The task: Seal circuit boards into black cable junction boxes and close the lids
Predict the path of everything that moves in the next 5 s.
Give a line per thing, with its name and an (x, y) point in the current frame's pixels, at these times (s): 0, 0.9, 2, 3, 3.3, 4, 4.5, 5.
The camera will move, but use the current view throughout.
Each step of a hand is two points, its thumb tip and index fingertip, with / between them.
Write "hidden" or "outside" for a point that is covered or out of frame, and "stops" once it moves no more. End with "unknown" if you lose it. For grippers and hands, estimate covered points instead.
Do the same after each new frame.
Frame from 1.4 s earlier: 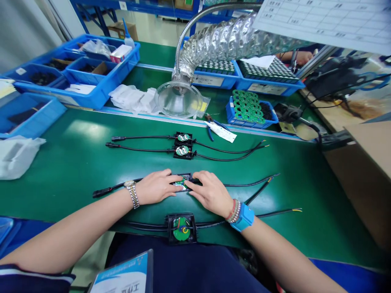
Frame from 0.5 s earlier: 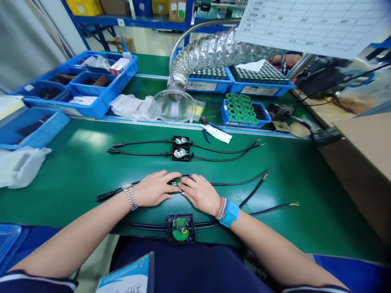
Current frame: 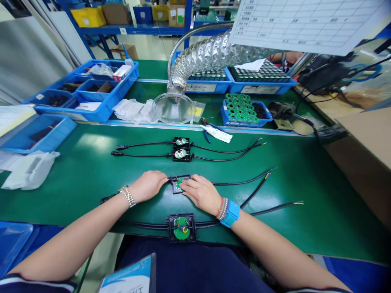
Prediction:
black junction box with cables: (181, 184) (180, 185) (182, 185) (182, 206) stops
black junction box with cables: (181, 155) (181, 155) (181, 155) (181, 154) (181, 168) (181, 176) stops
left hand: (167, 179)/(166, 186) (168, 187)/(168, 190) (179, 193)/(184, 185) (166, 161)/(170, 154) (170, 175)/(169, 173) (177, 172)/(173, 175) (178, 190)/(181, 184) (177, 188)/(180, 184)
right hand: (183, 194)/(180, 187) (179, 193)/(175, 185) (196, 189)/(188, 183) (200, 162)/(198, 157) (196, 170)/(195, 172) (197, 179)/(194, 180) (194, 183)/(193, 185) (192, 179)/(192, 183)

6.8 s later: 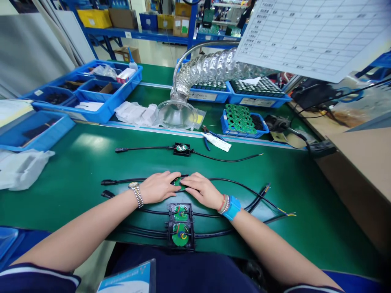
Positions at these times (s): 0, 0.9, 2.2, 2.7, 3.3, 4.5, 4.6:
black junction box with cables: (180, 183) (180, 183) (179, 183) (179, 184) (182, 184) (180, 211) (180, 211)
left hand: (175, 194)/(178, 190) (176, 194)/(179, 189) (169, 182)/(170, 185) (167, 187)/(168, 189) (181, 194)/(187, 184) (161, 169)/(163, 165) (165, 156)/(169, 149)
right hand: (186, 189)/(179, 184) (184, 193)/(179, 187) (183, 192)/(179, 188) (177, 193)/(173, 185) (195, 185)/(191, 184) (205, 172)/(200, 166) (203, 160)/(199, 153)

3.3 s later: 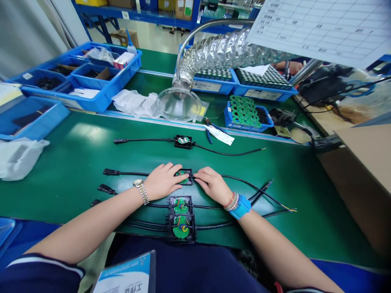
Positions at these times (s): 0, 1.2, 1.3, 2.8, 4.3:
black junction box with cables: (183, 177) (181, 202) stops
black junction box with cables: (183, 142) (183, 142) (183, 142) (183, 167) (183, 168)
left hand: (182, 187)/(188, 177) (161, 161)/(164, 157) (166, 148)/(170, 141) (179, 174)/(180, 171) (176, 179)/(180, 175)
right hand: (196, 178)/(192, 177) (207, 165)/(202, 158) (205, 153)/(201, 146) (195, 176)/(193, 176) (192, 179)/(185, 172)

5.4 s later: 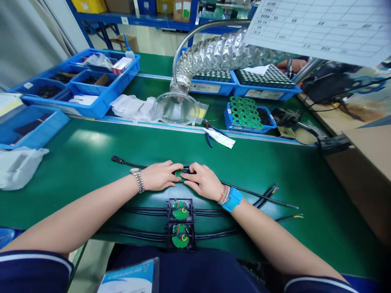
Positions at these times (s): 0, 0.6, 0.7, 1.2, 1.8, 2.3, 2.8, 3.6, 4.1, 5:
left hand: (175, 185)/(178, 182) (174, 185)/(178, 182) (174, 186)/(178, 182) (170, 176)/(177, 169) (169, 171)/(168, 174) (167, 175)/(167, 179) (176, 186)/(183, 173) (181, 182)/(188, 174) (181, 184)/(188, 173) (181, 185)/(188, 177)
right hand: (184, 182)/(180, 176) (186, 184)/(182, 177) (184, 184)/(181, 178) (183, 182)/(179, 179) (183, 182)/(179, 179) (176, 183)/(174, 176) (199, 179)/(194, 171) (195, 179)/(188, 174) (198, 179)/(190, 171) (198, 179)/(189, 175)

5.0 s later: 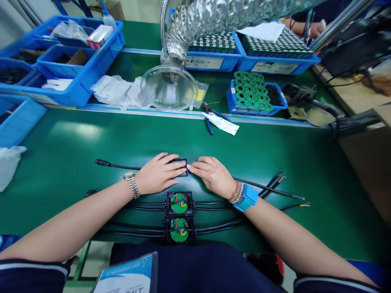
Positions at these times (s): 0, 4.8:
white translucent plastic bag: (9, 165) (146, 168)
left hand: (177, 180)/(185, 169) (117, 178)/(129, 166)

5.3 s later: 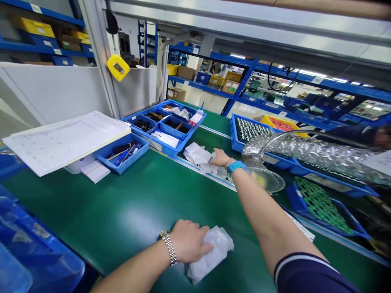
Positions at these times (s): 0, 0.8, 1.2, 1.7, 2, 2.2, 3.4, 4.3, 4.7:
white translucent plastic bag: (211, 252) (203, 250) (203, 250) (207, 250) (209, 257) (216, 245) (240, 268) (267, 267) (268, 277)
white translucent plastic bag: (215, 168) (219, 160) (246, 210) (252, 220) (328, 274) outside (324, 287) outside outside
white translucent plastic bag: (203, 160) (205, 158) (216, 207) (224, 208) (224, 208) (224, 208) (243, 224) (235, 232) (216, 247)
white translucent plastic bag: (193, 153) (197, 155) (202, 202) (196, 197) (196, 197) (196, 197) (196, 197) (196, 181) (236, 184)
left hand: (213, 244)/(207, 229) (201, 161)/(206, 149) (205, 217)/(213, 194) (228, 255)/(223, 231) (225, 254)/(223, 253) (269, 274)/(263, 275) (234, 229)/(235, 227) (216, 181)/(211, 183) (316, 176)/(293, 172)
right hand: (209, 163)/(215, 149) (206, 163)/(214, 151) (232, 220)/(231, 194) (256, 219)/(254, 221) (357, 280)/(343, 271) outside (293, 238)/(284, 239) (310, 202)/(291, 197) (287, 161)/(271, 170)

